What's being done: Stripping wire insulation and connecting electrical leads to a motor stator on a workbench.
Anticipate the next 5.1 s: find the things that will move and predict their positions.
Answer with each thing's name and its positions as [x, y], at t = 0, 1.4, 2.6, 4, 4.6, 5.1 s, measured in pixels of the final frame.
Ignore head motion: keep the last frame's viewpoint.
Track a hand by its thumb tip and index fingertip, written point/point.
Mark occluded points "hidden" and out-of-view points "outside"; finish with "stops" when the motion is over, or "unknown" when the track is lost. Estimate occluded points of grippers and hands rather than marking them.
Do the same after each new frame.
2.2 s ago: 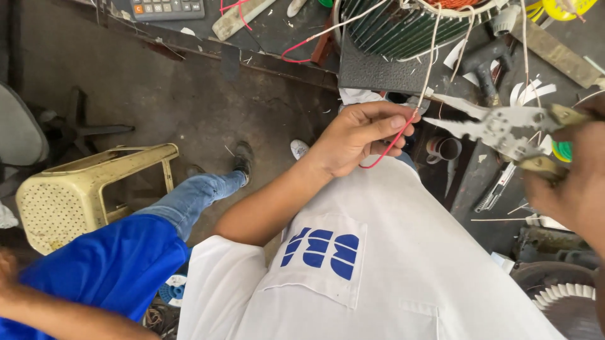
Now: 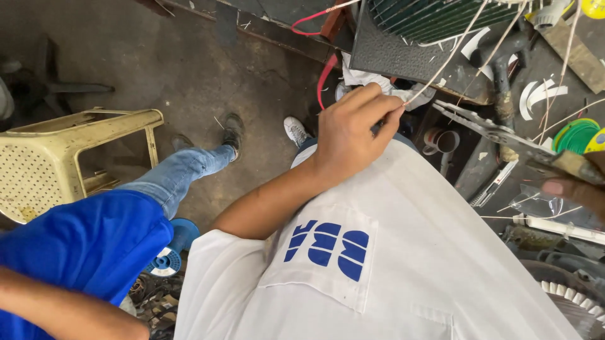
metal wire stripper pliers: [515, 144] [482, 142] [464, 147] [475, 142] [392, 107] [377, 97]
short red lead wire: [323, 77] [300, 81] [311, 76] [293, 71] [352, 102] [363, 109]
left hand: [394, 104]/[400, 110] [386, 86]/[388, 104] [380, 88]/[385, 102] [381, 89]/[386, 98] [384, 88]/[384, 96] [382, 89]/[386, 87]
right hand: [548, 183]/[567, 188] [502, 179]/[544, 199] [478, 178]/[502, 179] [496, 182]/[521, 193] [379, 120]/[390, 105] [360, 102]/[352, 93]

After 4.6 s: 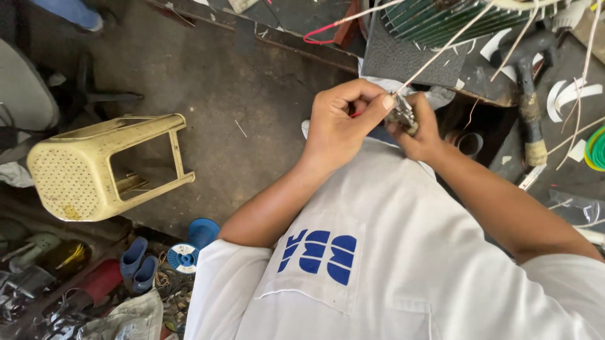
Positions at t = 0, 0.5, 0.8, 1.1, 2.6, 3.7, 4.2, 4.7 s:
metal wire stripper pliers: [404, 113] [387, 104] [383, 100] [386, 99] [384, 117] [373, 140] [377, 128] [369, 122]
short red lead wire: [357, 113] [368, 120] [374, 124] [381, 128] [345, 106] hidden hidden hidden
left hand: [388, 100]/[388, 107] [386, 100]/[390, 98] [391, 104]/[395, 103] [394, 106]/[397, 104] [367, 71]/[351, 76] [344, 53]/[346, 59] [349, 46]/[347, 57] [358, 42]/[353, 61]
right hand: [391, 126]/[402, 111] [370, 110]/[362, 100] [382, 118]/[360, 100] [384, 119]/[362, 99] [375, 145]/[380, 147] [355, 162]/[351, 163] [371, 153]/[374, 176] [362, 142]/[364, 161]

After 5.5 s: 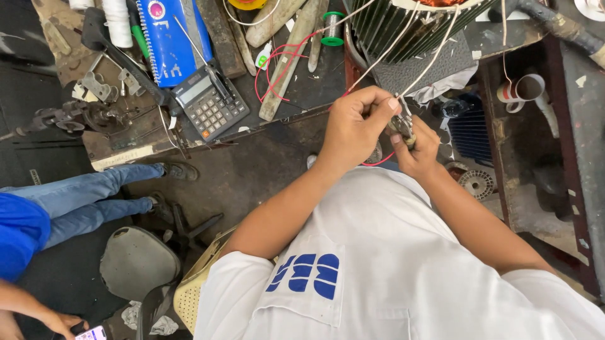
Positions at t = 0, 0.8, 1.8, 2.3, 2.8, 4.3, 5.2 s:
metal wire stripper pliers: [403, 125] [405, 116] [483, 123] [513, 72] [494, 95] [505, 96] outside
right hand: [395, 134]/[398, 142] [383, 134]/[390, 143] [468, 151]/[466, 142] [558, 48]/[538, 14] [563, 41]/[595, 73] [554, 39]/[549, 50] outside

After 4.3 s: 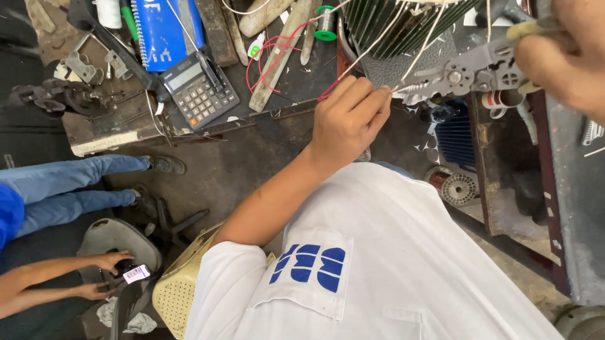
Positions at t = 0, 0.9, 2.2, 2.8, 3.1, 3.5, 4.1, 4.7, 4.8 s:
metal wire stripper pliers: [480, 69] outside outside stops
short red lead wire: hidden hidden [371, 109] [371, 109] [359, 118] [361, 122] [355, 117] [352, 118] [369, 99]
left hand: [388, 89]/[381, 105] [392, 94]/[388, 101] [268, 182]/[270, 183] [353, 87]/[366, 87] [371, 97]/[378, 99] [371, 99]/[373, 103] [372, 90]/[373, 99] stops
right hand: [533, 39]/[527, 49] [595, 125]/outside [428, 192]/[424, 192] [421, 122]/[420, 115] [386, 83]/[381, 77] [374, 76]/[378, 84] [376, 78]/[378, 77] [380, 79]/[376, 80] [380, 79]/[378, 79]

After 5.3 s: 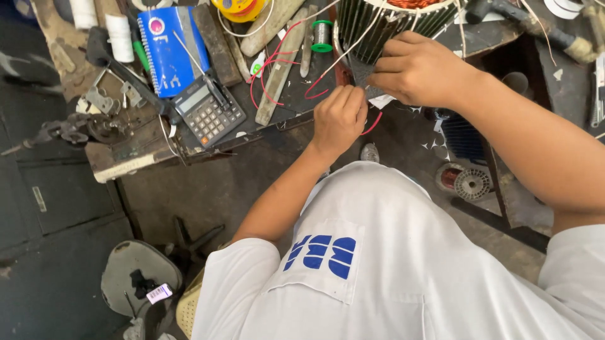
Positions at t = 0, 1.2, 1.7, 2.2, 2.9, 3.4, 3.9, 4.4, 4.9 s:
motor stator with copper windings and white leads: [397, 19] [389, 12] outside stops
short red lead wire: [373, 124] [299, 78] stops
short red lead wire: [264, 81] [264, 81] [264, 81] [264, 81] [248, 59] [361, 124] [342, 125] [326, 144] [304, 134]
dark gray textured mat: [363, 68] [395, 73] [346, 74] stops
left hand: [356, 92]/[355, 107] [319, 155]/[321, 143] [301, 121]/[300, 115] [275, 68]/[276, 55] [248, 39]/[253, 29] [375, 87]/[376, 87] [359, 75]/[358, 78] [326, 88]/[331, 92] [299, 83]/[311, 84]
right hand: [372, 83]/[372, 78] [428, 99]/[445, 64] [436, 121]/[428, 105] [449, 114]/[443, 110] [450, 115]/[443, 110] [487, 74]/[488, 76] [486, 83]/[487, 61] [343, 84]/[336, 72] [325, 60]/[323, 54]

